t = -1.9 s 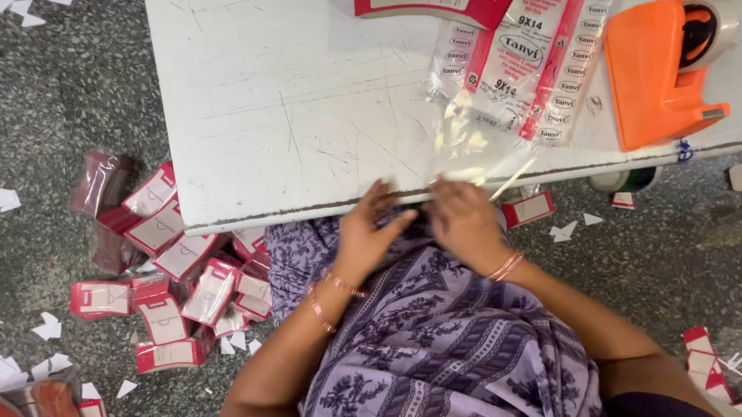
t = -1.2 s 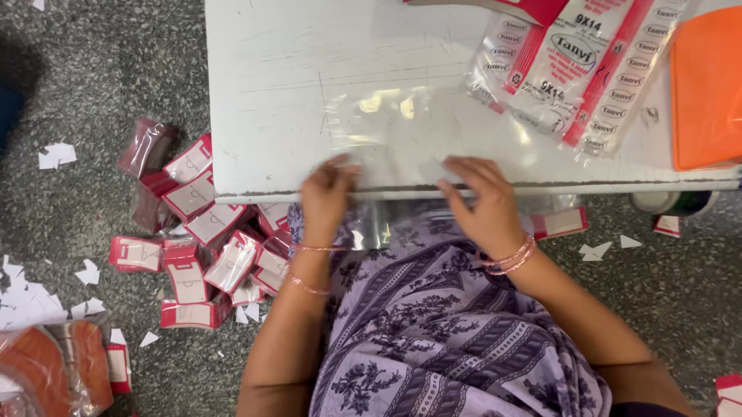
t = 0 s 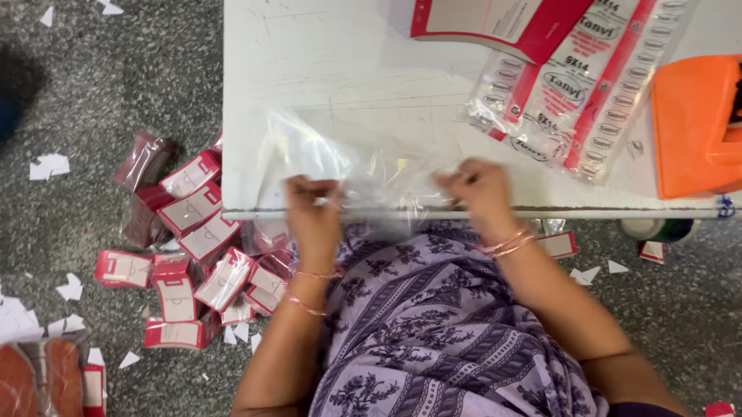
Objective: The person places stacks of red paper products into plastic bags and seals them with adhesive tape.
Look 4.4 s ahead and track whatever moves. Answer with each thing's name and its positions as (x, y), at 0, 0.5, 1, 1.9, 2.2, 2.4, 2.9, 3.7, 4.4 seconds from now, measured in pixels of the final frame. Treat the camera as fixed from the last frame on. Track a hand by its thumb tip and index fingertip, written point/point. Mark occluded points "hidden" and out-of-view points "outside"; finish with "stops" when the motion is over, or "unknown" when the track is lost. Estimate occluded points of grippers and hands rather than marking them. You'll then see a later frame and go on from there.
clear plastic bag: (348, 174) (364, 215) (314, 197) (218, 139) (190, 258) (190, 263) (200, 243) (288, 279) (203, 239)
stack of red paper sleeves: hidden hidden hidden (295, 18) (298, 21) (300, 22) (427, 142) (454, 109) (400, 133)
left hand: (355, 184)/(330, 178) (380, 203)/(397, 159) (299, 193)/(297, 143) (279, 214)/(269, 164) (294, 222)/(279, 175) (274, 222)/(247, 181) (334, 201)/(292, 167) (395, 219)/(360, 174) (357, 218)/(323, 169)
right hand: (427, 190)/(446, 202) (427, 202)/(427, 205) (398, 206)/(385, 167) (351, 224)/(325, 203) unknown

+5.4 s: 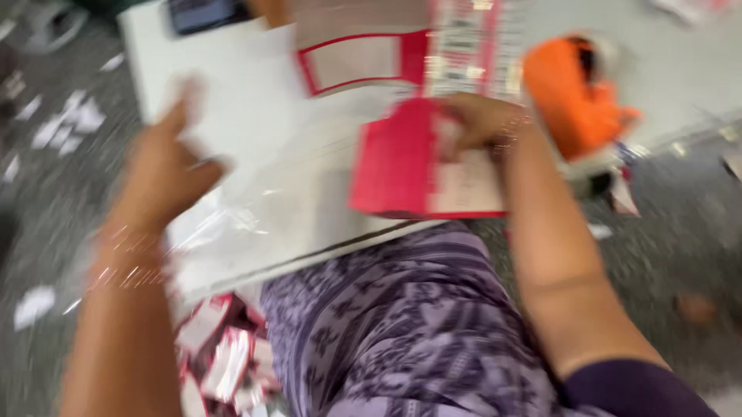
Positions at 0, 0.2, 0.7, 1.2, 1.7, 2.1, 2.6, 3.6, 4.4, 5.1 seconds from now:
clear plastic bag: (226, 214) (235, 211) (263, 235) (180, 152) (251, 234) (195, 262) (190, 197) (145, 349) (337, 157) (305, 156)
stack of red paper sleeves: (423, 162) (436, 184) (373, 182) (351, 199) (363, 171) (345, 192) (344, 196) (262, 201) (311, 164) (303, 161)
left hand: (212, 172)/(184, 92) (279, 173)/(266, 100) (279, 179)/(292, 127) (256, 165)/(271, 117) (261, 177)/(273, 126) (281, 168)/(271, 150) (288, 181)/(287, 162) (236, 216)/(211, 178) (291, 182)/(268, 151) (303, 222)/(281, 194)
right hand: (443, 163)/(420, 127) (447, 172)/(421, 150) (378, 178)/(369, 158) (328, 187)/(352, 174) (359, 158)/(356, 142) (321, 185)/(350, 172) (320, 176)/(353, 173) (315, 208)/(306, 151) (342, 190)/(309, 128) (350, 224)/(334, 175)

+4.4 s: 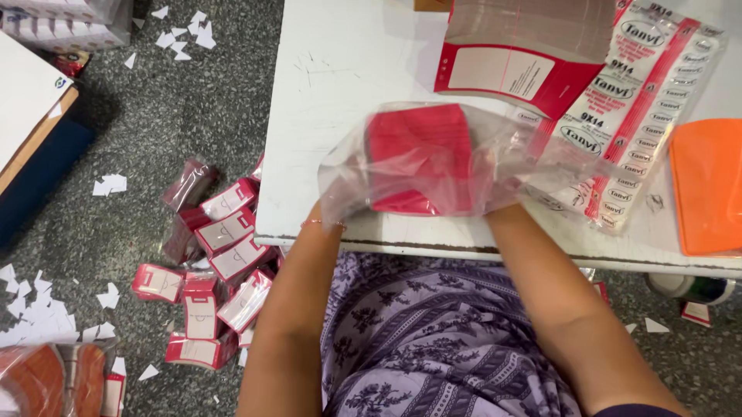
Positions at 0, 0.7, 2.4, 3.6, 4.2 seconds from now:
clear plastic bag: (446, 162) (417, 149) (418, 121) (427, 126) (401, 137)
stack of red paper sleeves: (420, 160) (414, 153) (417, 122) (430, 114) (399, 136)
left hand: (385, 167)/(377, 129) (389, 211)/(377, 175) (322, 68)/(318, 86) (358, 89)/(365, 137) (293, 136)/(308, 100)
right hand: (449, 200)/(440, 126) (431, 231)/(431, 177) (510, 50)/(520, 53) (464, 76)/(500, 37) (521, 60)/(519, 75)

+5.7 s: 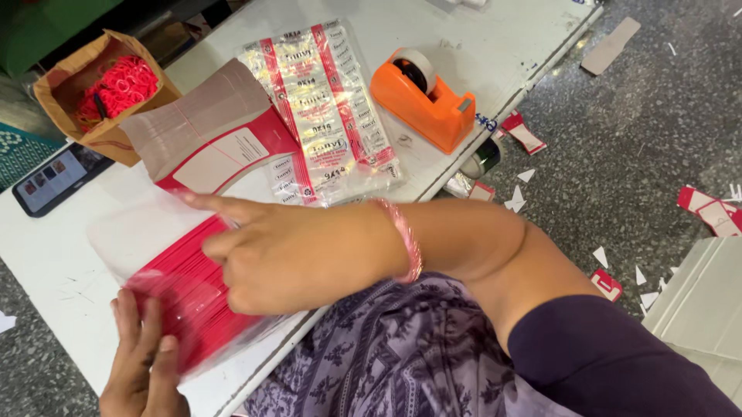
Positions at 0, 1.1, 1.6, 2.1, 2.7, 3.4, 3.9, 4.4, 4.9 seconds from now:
clear plastic bag: (185, 284) (225, 268) (206, 294) (206, 288) (194, 281) (191, 276) (204, 271) (189, 296) (193, 287)
stack of red paper sleeves: (197, 295) (221, 272) (195, 285) (208, 273) (188, 278) (193, 270) (208, 276) (188, 300) (187, 291)
left hand: (167, 341)/(151, 303) (228, 277)/(178, 243) (213, 267)/(165, 241) (203, 274)/(149, 251) (187, 276)/(134, 271) (190, 272)/(103, 270) (184, 273)/(113, 277) (200, 276)/(121, 267) (156, 286)/(117, 264)
right hand: (268, 332)/(235, 298) (236, 246)/(219, 219) (208, 317)/(153, 294) (269, 311)/(268, 295) (286, 266)/(272, 246) (252, 279)/(231, 263) (228, 260)/(237, 243) (171, 269)/(149, 297) (246, 309)/(208, 293)

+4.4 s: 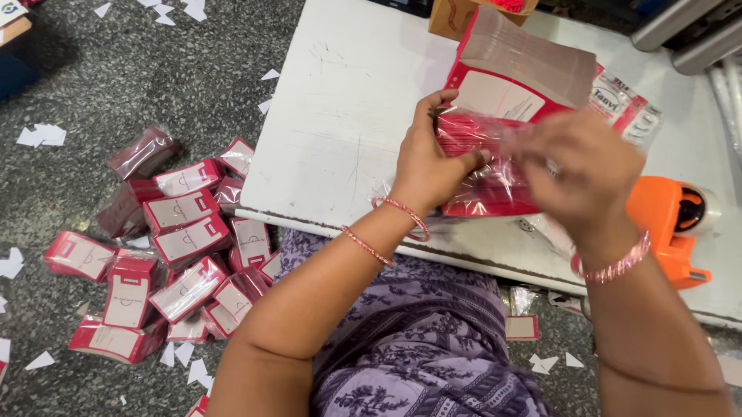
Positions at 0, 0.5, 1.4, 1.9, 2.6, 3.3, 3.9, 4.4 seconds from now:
clear plastic bag: (481, 162) (491, 161) (509, 151) (494, 149) (542, 150) (517, 163) (520, 153) (555, 161)
stack of red paper sleeves: (485, 164) (491, 159) (509, 151) (494, 149) (540, 153) (529, 157) (526, 153) (555, 161)
strip of clear adhesive tape: hidden hidden (662, 241) (676, 287) (610, 271) (543, 172) (565, 213) (543, 209)
left hand: (487, 159)/(455, 96) (467, 132)/(479, 96) (482, 204)/(484, 169) (475, 201)/(477, 164) (533, 221)/(522, 187) (565, 219)/(552, 190) (552, 211)/(536, 179) (553, 224)/(545, 186)
right hand: (530, 143)/(512, 141) (490, 210)/(502, 176) (718, 213)/(660, 236) (696, 271)/(686, 285) (620, 265)/(613, 272) (550, 173)/(559, 189) (595, 222)/(582, 260) (570, 223)/(553, 241)

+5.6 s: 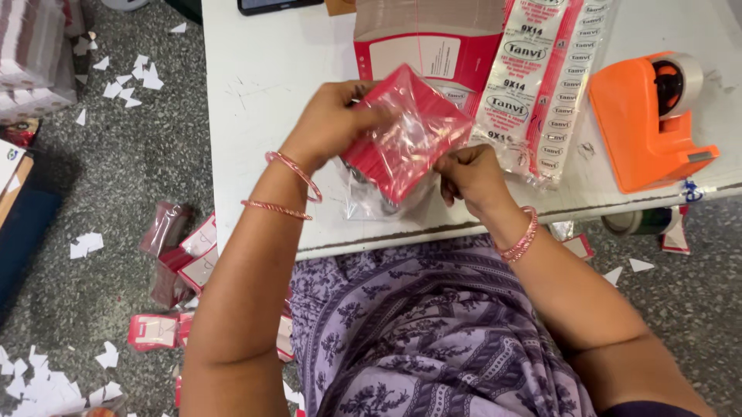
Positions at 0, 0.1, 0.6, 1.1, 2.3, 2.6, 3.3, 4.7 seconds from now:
clear plastic bag: (403, 141) (388, 127) (393, 135) (352, 185) (240, 306) stops
stack of red paper sleeves: (403, 137) (390, 121) (395, 129) (352, 185) (240, 306) stops
clear plastic bag: hidden hidden hidden hidden hidden (482, 194) (397, 228) (321, 224)
left hand: (394, 111)/(388, 93) (358, 92)/(368, 83) (437, 198)/(426, 80) (398, 270)/(308, 222) (316, 285)/(284, 271) (383, 251)/(370, 231) (309, 223)/(299, 222) (343, 235)/(320, 222)
right hand: (435, 156)/(441, 173) (439, 157)/(447, 177) (556, 172)/(563, 191) (408, 263)/(398, 223) (483, 173)/(509, 156) (433, 236)/(443, 224) (480, 199)/(508, 167) (451, 203)/(468, 208)

